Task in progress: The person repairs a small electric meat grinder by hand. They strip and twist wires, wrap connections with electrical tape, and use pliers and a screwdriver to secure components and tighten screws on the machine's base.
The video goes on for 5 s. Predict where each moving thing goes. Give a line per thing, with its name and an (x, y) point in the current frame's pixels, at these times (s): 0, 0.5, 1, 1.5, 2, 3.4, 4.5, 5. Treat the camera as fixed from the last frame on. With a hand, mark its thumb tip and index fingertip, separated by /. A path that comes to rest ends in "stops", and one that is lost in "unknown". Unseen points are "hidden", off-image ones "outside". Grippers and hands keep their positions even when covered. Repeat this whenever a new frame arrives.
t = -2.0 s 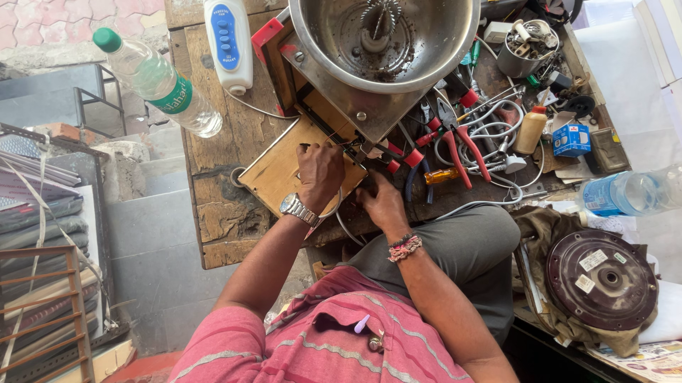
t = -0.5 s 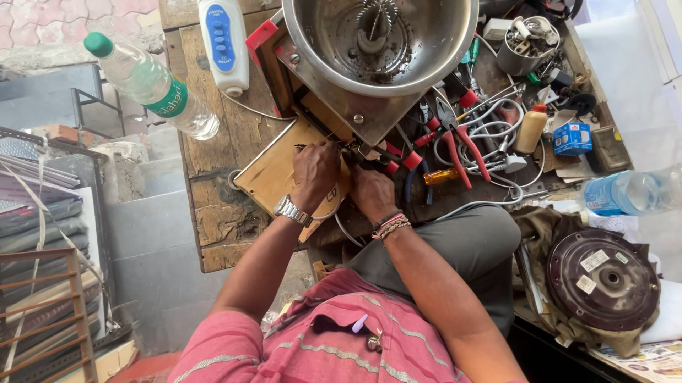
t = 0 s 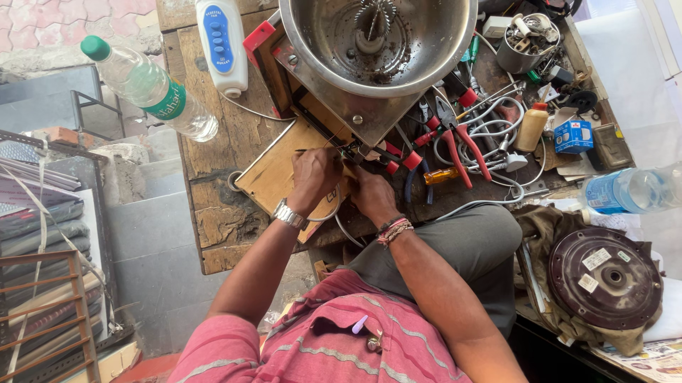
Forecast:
left hand: (341, 161)/(338, 158) (336, 180)/(340, 176) (340, 180)/(339, 165) (330, 152)/(323, 158) (331, 149)/(325, 151) (342, 153)/(337, 153) (349, 157)/(346, 163) (343, 160)/(340, 157)
right hand: (348, 178)/(344, 155) (338, 181)/(334, 187) (339, 191)/(338, 187) (338, 166)/(336, 162) (341, 167)/(339, 141) (339, 164)/(335, 165) (349, 177)/(345, 177) (346, 176)/(343, 175)

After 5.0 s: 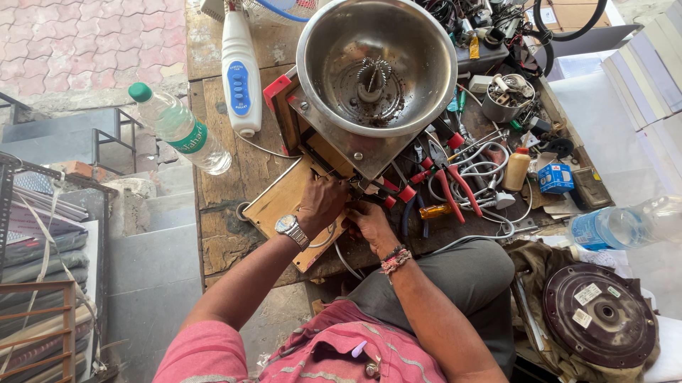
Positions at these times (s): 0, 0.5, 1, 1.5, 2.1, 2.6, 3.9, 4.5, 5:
left hand: (340, 191)/(337, 188) (344, 185)/(345, 172) (344, 193)/(345, 183) (346, 191)/(345, 187) (346, 190)/(348, 186) (345, 185)/(346, 175) (347, 184)/(345, 176) (347, 188)/(346, 182) (348, 185)/(348, 183)

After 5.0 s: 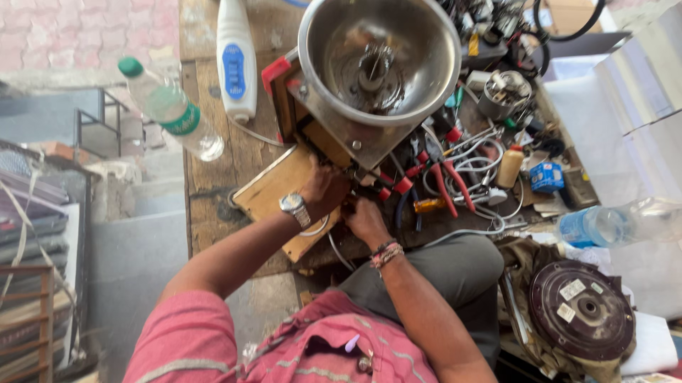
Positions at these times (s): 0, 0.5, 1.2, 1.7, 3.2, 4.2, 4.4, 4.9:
plywood base panel: (283, 196) (283, 196) (283, 196) (288, 205) (287, 206) (288, 210) (289, 210) (296, 213)
white power cord: (328, 232) (328, 232) (328, 232) (320, 248) (324, 236) (323, 218) (314, 238) (327, 218)
left hand: (343, 185)/(343, 183) (298, 193)/(297, 190) (272, 240)/(265, 245) (299, 236)/(296, 240) (314, 235)/(314, 205) (324, 216)/(320, 212) (328, 220)/(321, 206) (333, 239)/(322, 211)
right hand: (339, 204)/(337, 195) (338, 209)/(338, 204) (330, 238)/(335, 235) (327, 262)/(338, 252) (331, 215)/(327, 203) (334, 221)/(328, 210) (330, 218)/(324, 206) (337, 213)/(333, 202)

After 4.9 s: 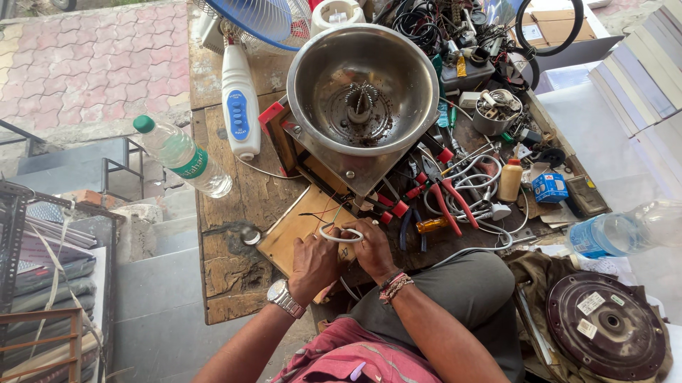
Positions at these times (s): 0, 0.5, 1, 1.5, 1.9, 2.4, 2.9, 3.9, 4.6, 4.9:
white power cord: (340, 239) (340, 239) (352, 256) (344, 283) (344, 283) (344, 283) (349, 266) (345, 268) (335, 262) (340, 275)
left hand: (347, 261)/(335, 234) (346, 262)/(334, 227) (289, 236)/(282, 235) (258, 243)/(256, 235) (242, 229)/(241, 235) (317, 268)/(312, 246) (330, 288)/(329, 275) (334, 243)/(320, 222) (342, 283)/(327, 244) (328, 276)/(327, 241)
right hand: (349, 235)/(345, 225) (352, 233)/(346, 224) (351, 230)/(352, 227) (345, 246)/(353, 243) (346, 252)/(355, 245) (344, 264)/(358, 257) (342, 278)/(351, 269) (350, 282)/(351, 276) (345, 289)/(358, 291) (347, 292)/(357, 287)

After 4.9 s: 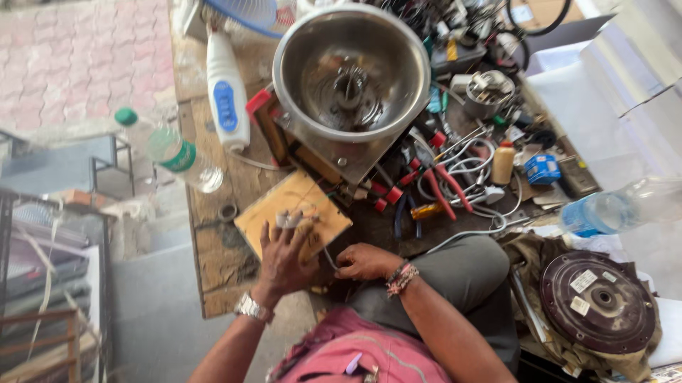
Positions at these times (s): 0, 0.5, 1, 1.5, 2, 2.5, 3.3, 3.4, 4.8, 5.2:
plywood base panel: (292, 220) (291, 219) (302, 225) (305, 227) stops
white power cord: (329, 259) (326, 272) (318, 224) (326, 225) (333, 224) (327, 229) (328, 272) (331, 272) (330, 226) (333, 224)
left hand: (316, 260)/(313, 225) (312, 257)/(309, 237) (314, 238)/(300, 218) (323, 227)/(317, 223) (338, 231)/(326, 217) (331, 267)/(311, 228) (326, 280)/(307, 231) (322, 278)/(311, 235) (323, 228)/(320, 222) (335, 229)/(331, 225)
right hand: (336, 275)/(347, 269) (334, 266)/(348, 261) (341, 241)/(341, 234) (336, 227)/(335, 215) (342, 229)/(344, 219) (337, 286)/(344, 273) (330, 276)/(332, 265) (333, 278)/(338, 267) (342, 231)/(342, 220) (337, 230)/(334, 220)

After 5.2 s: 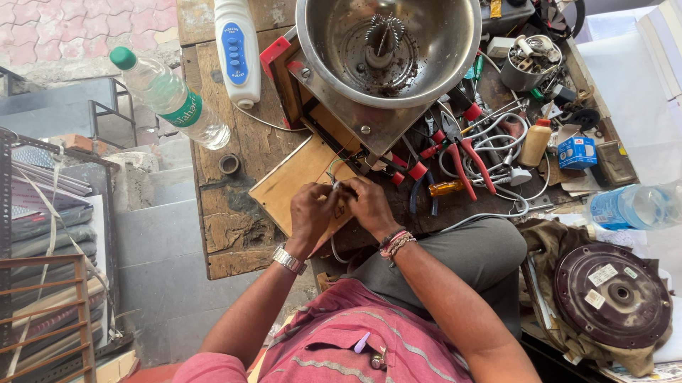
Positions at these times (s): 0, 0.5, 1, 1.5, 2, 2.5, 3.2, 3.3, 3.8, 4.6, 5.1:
white power cord: (337, 186) (340, 185) (345, 184) (348, 182) (347, 182) (346, 184) (341, 247) (341, 247) (341, 247) (341, 247) (341, 231)
black electrical tape roll: (229, 164) (229, 164) (229, 164) (229, 164) (229, 164) (229, 164) (230, 163) (232, 165) (360, 212) (387, 204) (388, 204)
left hand: (339, 191)/(335, 187) (324, 184)/(324, 175) (335, 190)/(337, 184) (335, 191)/(338, 183) (338, 191)/(341, 181) (337, 189)/(339, 178) (242, 174)/(232, 160) (242, 170)/(236, 162) (356, 227)/(360, 219) (326, 195)/(325, 179) (323, 192)/(321, 177)
right hand: (341, 193)/(338, 182) (333, 191)/(338, 180) (339, 188)/(338, 180) (341, 185)/(340, 176) (343, 189)/(343, 178) (355, 194)/(356, 174) (357, 193)/(357, 184) (361, 193)/(362, 186) (364, 215)/(350, 206) (387, 209)/(395, 187) (332, 244)/(347, 236)

